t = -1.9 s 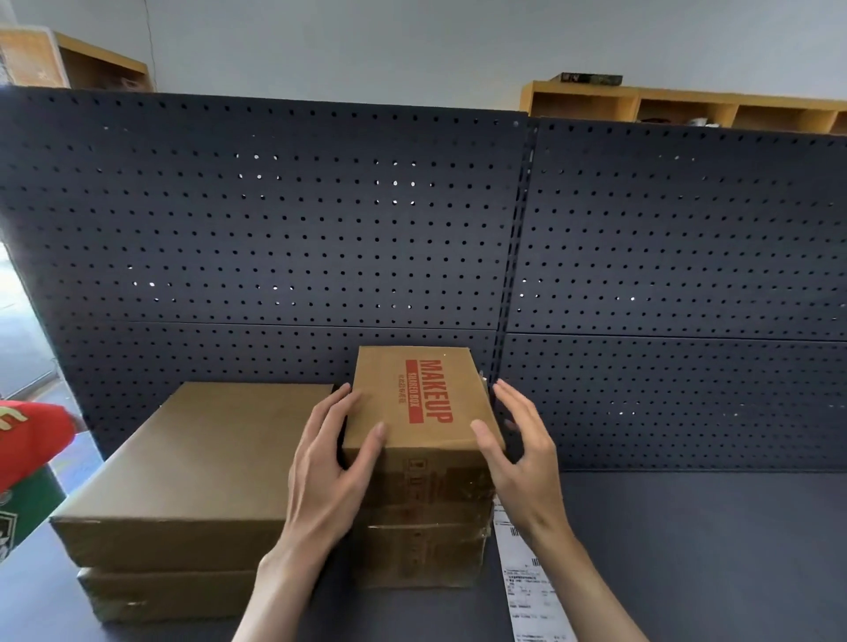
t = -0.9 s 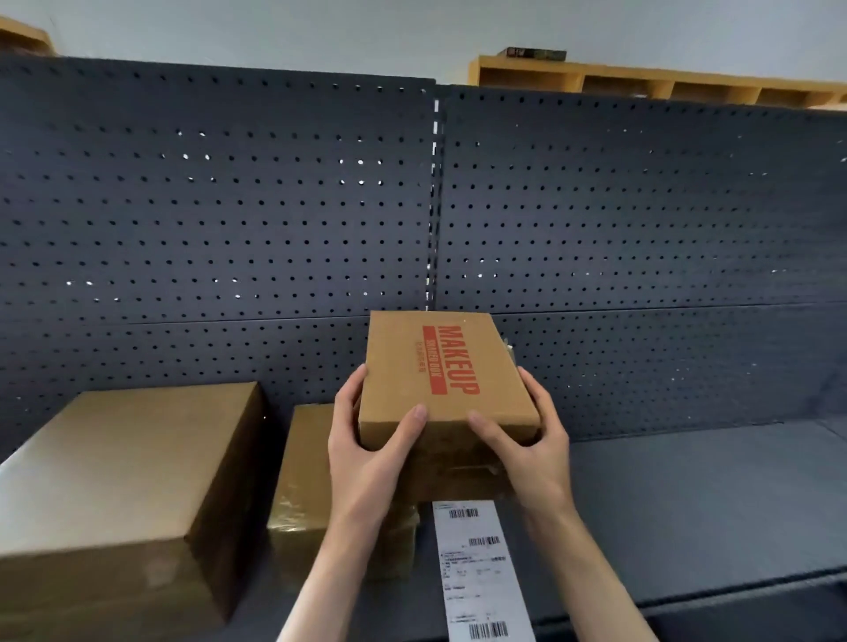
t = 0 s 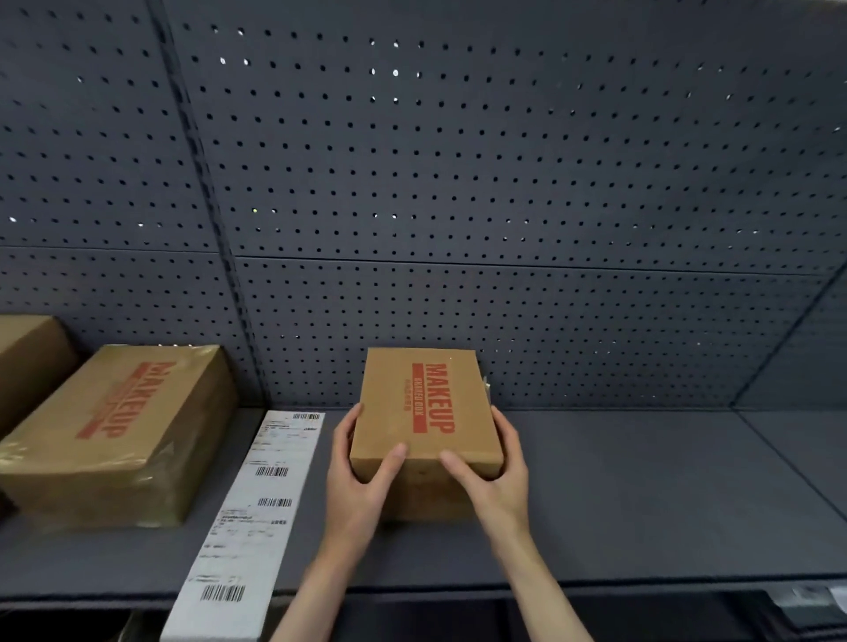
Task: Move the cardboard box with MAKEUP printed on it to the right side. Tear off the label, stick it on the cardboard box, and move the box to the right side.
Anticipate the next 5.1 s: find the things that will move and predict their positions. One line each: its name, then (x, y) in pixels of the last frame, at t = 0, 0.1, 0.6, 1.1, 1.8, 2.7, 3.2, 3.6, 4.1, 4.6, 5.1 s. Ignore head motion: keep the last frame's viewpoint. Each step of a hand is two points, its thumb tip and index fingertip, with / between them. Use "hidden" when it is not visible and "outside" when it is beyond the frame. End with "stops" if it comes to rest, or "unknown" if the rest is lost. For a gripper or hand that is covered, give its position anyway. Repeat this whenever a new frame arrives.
white shipping label: (242, 551) (242, 551) (242, 551) (242, 551) (242, 551) (241, 527) (244, 518) (286, 471) (349, 377) (259, 447) (313, 443)
long white label backing strip: (245, 543) (245, 543) (245, 543) (245, 543) (245, 543) (236, 594) (235, 596) (228, 583) (220, 567) (247, 543) (247, 543)
left hand: (406, 446)/(367, 404) (410, 452)/(372, 411) (410, 462)/(375, 418) (247, 528)/(251, 497) (187, 601)/(210, 571) (205, 572)/(218, 580) (213, 578)/(217, 588) (179, 599)/(180, 610) (147, 592)/(143, 574) (227, 427)/(253, 451) (274, 442)/(286, 441)
right hand: (438, 459)/(483, 411) (439, 464)/(484, 415) (445, 475)/(493, 418) (299, 536)/(298, 488) outside/(252, 557) (216, 563)/(218, 558) (226, 542)/(223, 554) (298, 420)/(286, 431) (359, 336)/(351, 343) (230, 486)/(235, 485) (342, 444)/(352, 435)

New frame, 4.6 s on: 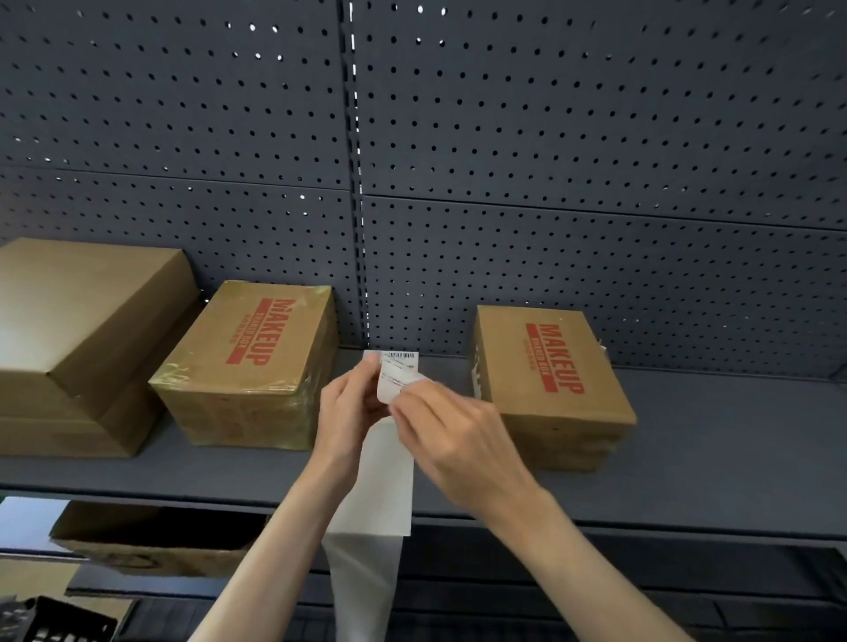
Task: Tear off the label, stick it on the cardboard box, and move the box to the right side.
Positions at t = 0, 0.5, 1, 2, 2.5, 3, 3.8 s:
white shipping label: (400, 381) (448, 381) (540, 355) (542, 349) (540, 354) stops
left hand: (383, 360)/(405, 384) (426, 376)/(435, 376) (517, 329)/(520, 359) (513, 331)/(519, 347) (508, 332)/(509, 346) (507, 339)/(505, 352) (532, 335)/(529, 313)
right hand: (400, 412)/(401, 411) (494, 382)/(500, 375) (581, 354)/(574, 356) (582, 336)/(595, 355) (582, 339)/(580, 353) (581, 340)/(577, 351) (552, 337)/(539, 313)

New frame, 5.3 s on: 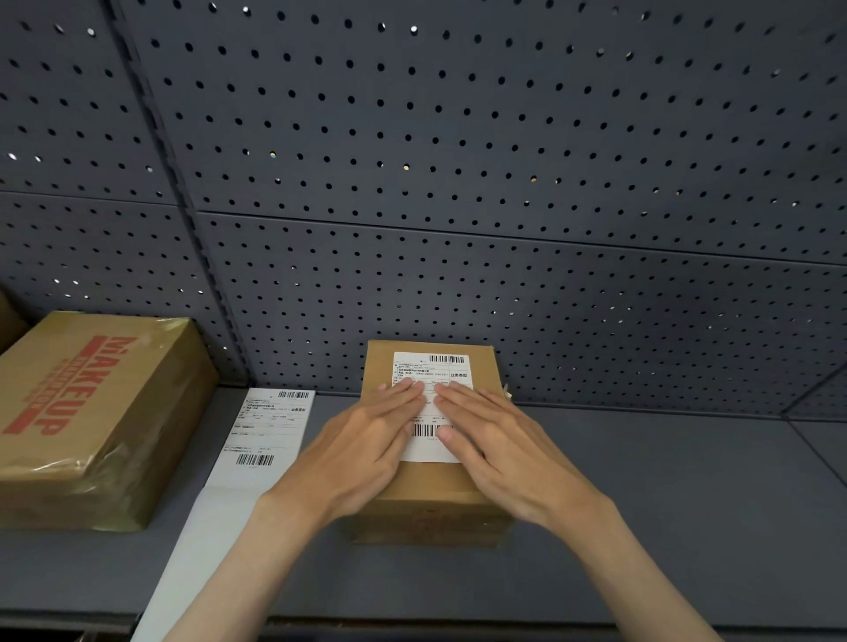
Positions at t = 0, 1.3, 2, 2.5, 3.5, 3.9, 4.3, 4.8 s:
cardboard MAKEUP box: (431, 439) (431, 439) (431, 439) (431, 439) (454, 431) (567, 432) (682, 451) (775, 449)
white shipping label: (431, 404) (431, 404) (431, 404) (431, 404) (453, 398) (575, 400) (702, 420) (810, 423)
left hand: (412, 416)/(429, 384) (426, 510)/(413, 424) (415, 509)/(407, 440) (408, 509)/(391, 452) (439, 496)/(383, 427) (589, 509)/(523, 433) (775, 528)/(678, 457) outside/(795, 453)
right hand: (442, 427)/(434, 390) (452, 511)/(461, 428) (459, 508)/(465, 441) (467, 511)/(491, 453) (469, 509)/(528, 430) (623, 516)/(664, 438) (794, 532)/(802, 452) outside

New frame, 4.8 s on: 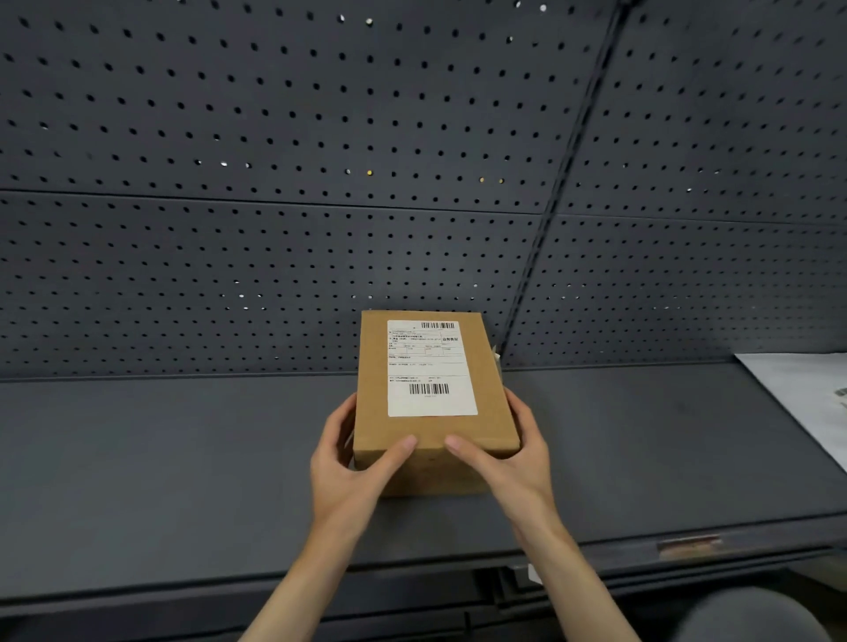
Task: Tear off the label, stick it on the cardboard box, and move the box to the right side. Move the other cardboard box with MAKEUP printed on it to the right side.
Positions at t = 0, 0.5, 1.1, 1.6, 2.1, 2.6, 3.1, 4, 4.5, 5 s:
cardboard MAKEUP box: (433, 397) (464, 402) (468, 401) (501, 390) stops
cardboard MAKEUP box with glossy tape: outside outside outside outside outside outside outside outside outside (8, 413)
white shipping label: (429, 367) (468, 369) (468, 368) (471, 359) stops
left hand: (417, 446)/(369, 395) (470, 441)/(414, 394) (445, 436)/(399, 386) (226, 435)/(232, 396) outside outside outside outside outside outside
right hand: (443, 450)/(491, 389) (490, 448)/(532, 391) (491, 442)/(544, 373) (334, 444)/(366, 393) (30, 482)/(93, 430) outside outside outside outside outside/(57, 401)

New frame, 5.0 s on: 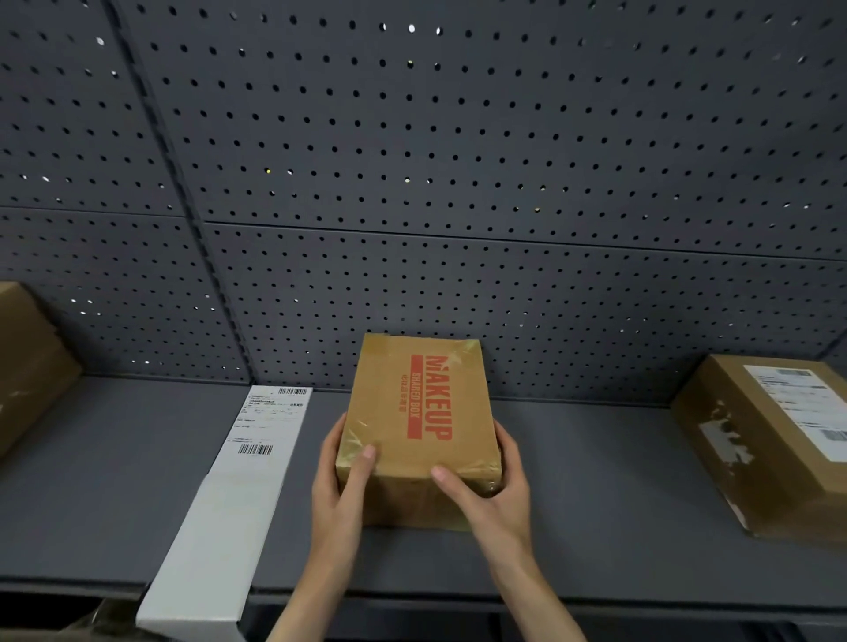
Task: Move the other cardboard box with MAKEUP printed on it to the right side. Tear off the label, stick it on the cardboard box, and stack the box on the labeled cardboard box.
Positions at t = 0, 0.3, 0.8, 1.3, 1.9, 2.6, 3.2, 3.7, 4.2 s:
white shipping label: (267, 425) (267, 425) (267, 425) (267, 425) (267, 425) (267, 421) (262, 408) (255, 417) (254, 428)
long white label backing strip: (225, 523) (225, 523) (225, 523) (225, 523) (225, 523) (196, 557) (184, 557) (173, 554) (176, 564)
left hand: (373, 448)/(358, 414) (376, 446)/(356, 417) (298, 452)/(308, 432) (206, 555)/(206, 530) (204, 567)/(209, 548) (203, 481)/(199, 512) (182, 479)/(196, 481) (178, 487)/(195, 483) (193, 495)/(200, 505)
right hand: (428, 476)/(479, 420) (428, 478)/(478, 421) (408, 469)/(449, 406) (231, 541)/(243, 513) (225, 522)/(241, 490) (226, 514)/(240, 487) (209, 471)/(209, 456) (196, 475)/(202, 464) (196, 483)/(202, 481)

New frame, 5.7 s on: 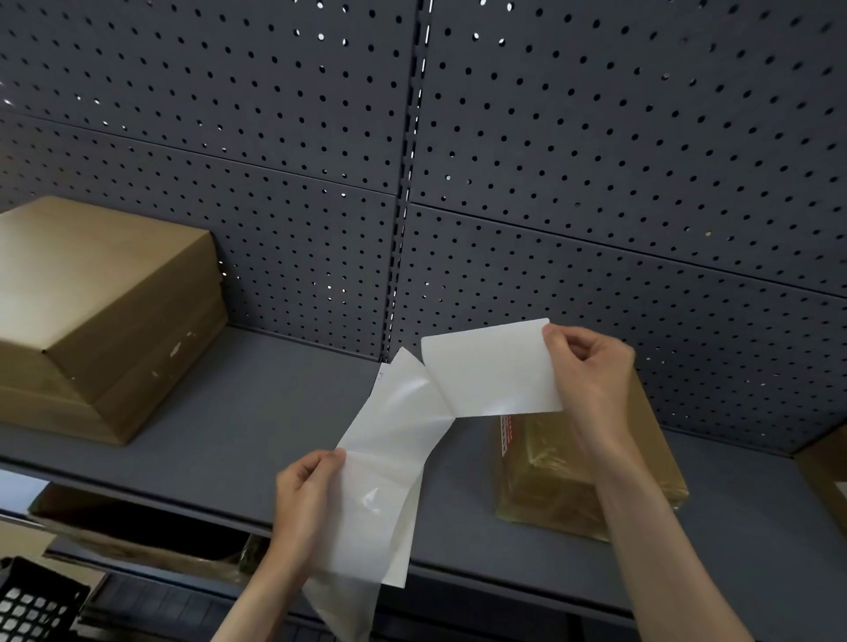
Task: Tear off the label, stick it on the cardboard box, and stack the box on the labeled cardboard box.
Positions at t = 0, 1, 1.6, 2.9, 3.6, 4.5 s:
white shipping label: (492, 369) (575, 365) (511, 396) (580, 397) (575, 403) (576, 405)
long white label backing strip: (373, 487) (403, 467) stops
left hand: (343, 451)/(339, 484) (411, 417)/(421, 417) (484, 374)/(490, 398) (560, 370)/(552, 394) (555, 375)/(545, 392) (555, 386)/(542, 399)
right hand: (552, 327)/(537, 341) (626, 338)/(611, 335) (499, 447)/(501, 438) (632, 391)/(631, 406) (623, 395)/(631, 411) (623, 400)/(632, 416)

